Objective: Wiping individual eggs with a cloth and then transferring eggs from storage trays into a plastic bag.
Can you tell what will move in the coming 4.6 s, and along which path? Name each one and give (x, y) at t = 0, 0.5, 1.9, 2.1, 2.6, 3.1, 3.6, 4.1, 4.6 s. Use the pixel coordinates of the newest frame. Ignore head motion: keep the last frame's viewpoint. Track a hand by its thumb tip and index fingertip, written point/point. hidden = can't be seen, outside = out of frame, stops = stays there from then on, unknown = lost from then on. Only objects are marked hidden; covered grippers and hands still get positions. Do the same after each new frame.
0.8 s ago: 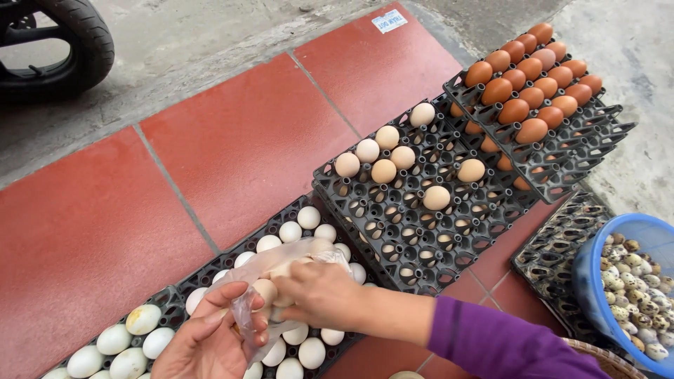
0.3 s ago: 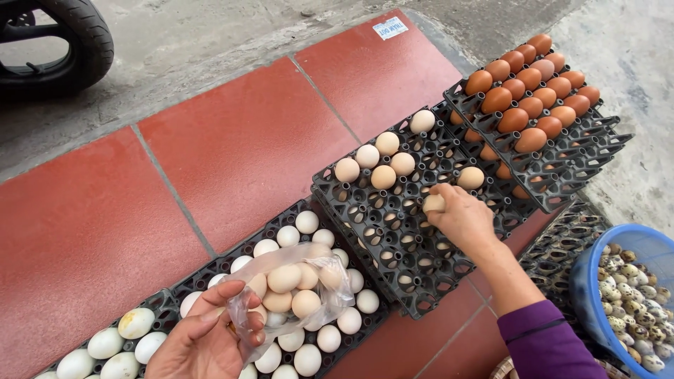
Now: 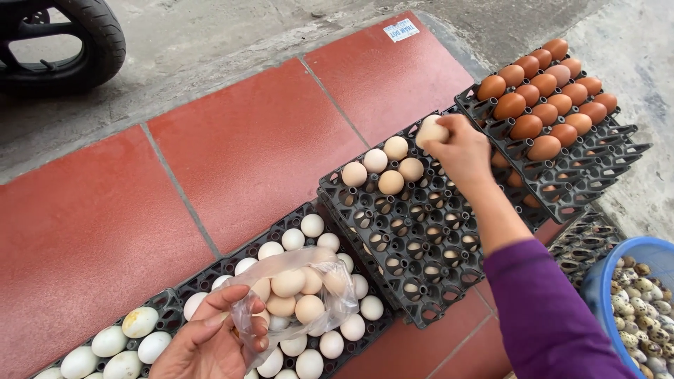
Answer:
clear plastic bag of eggs: (296, 296) (292, 294) (294, 291) (292, 293) (287, 302) (281, 307) (282, 307) (278, 303) (277, 298)
cream egg: (432, 132) (411, 137) stops
light tan egg: (480, 185) (477, 185) (426, 157) stops
pale pinkish egg: (354, 174) (354, 174) (454, 132) (448, 145) (441, 147) stops
left hand: (221, 321)/(242, 291) (216, 323)/(239, 294) (230, 318)/(247, 293) (231, 313)/(250, 288) (218, 322)/(238, 299) (214, 359)/(246, 308) (195, 363)/(239, 302) (179, 358)/(229, 296) (225, 330)/(266, 289)
right hand: (427, 145)/(437, 125) (475, 182)/(481, 171) (445, 142)/(456, 122) (443, 146)/(458, 130) (347, 290)/(335, 244) (355, 271)/(345, 242) (356, 274)/(345, 248) (355, 270)/(344, 247) (344, 278)/(333, 250)

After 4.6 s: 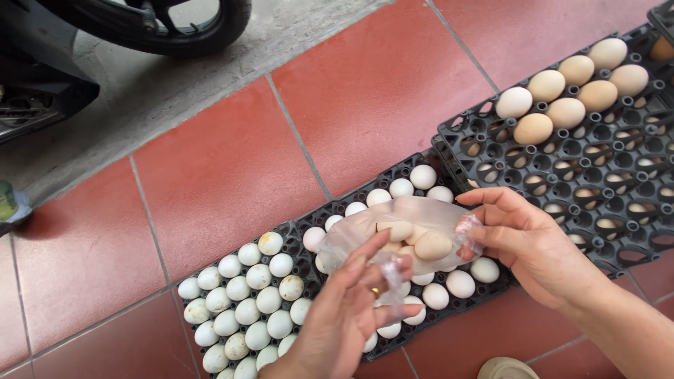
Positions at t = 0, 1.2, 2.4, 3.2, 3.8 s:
clear plastic bag of eggs: (400, 242) (362, 249) (349, 260) (417, 288) (419, 274)
left hand: (358, 261)/(390, 232) (344, 255)/(336, 234) (307, 266)/(325, 235) (379, 303)/(404, 280) (417, 326)/(431, 286)
right hand: (472, 233)/(459, 204) (390, 248)/(387, 204) (432, 231)/(420, 204) (424, 255)/(395, 242) (432, 259)/(406, 234)

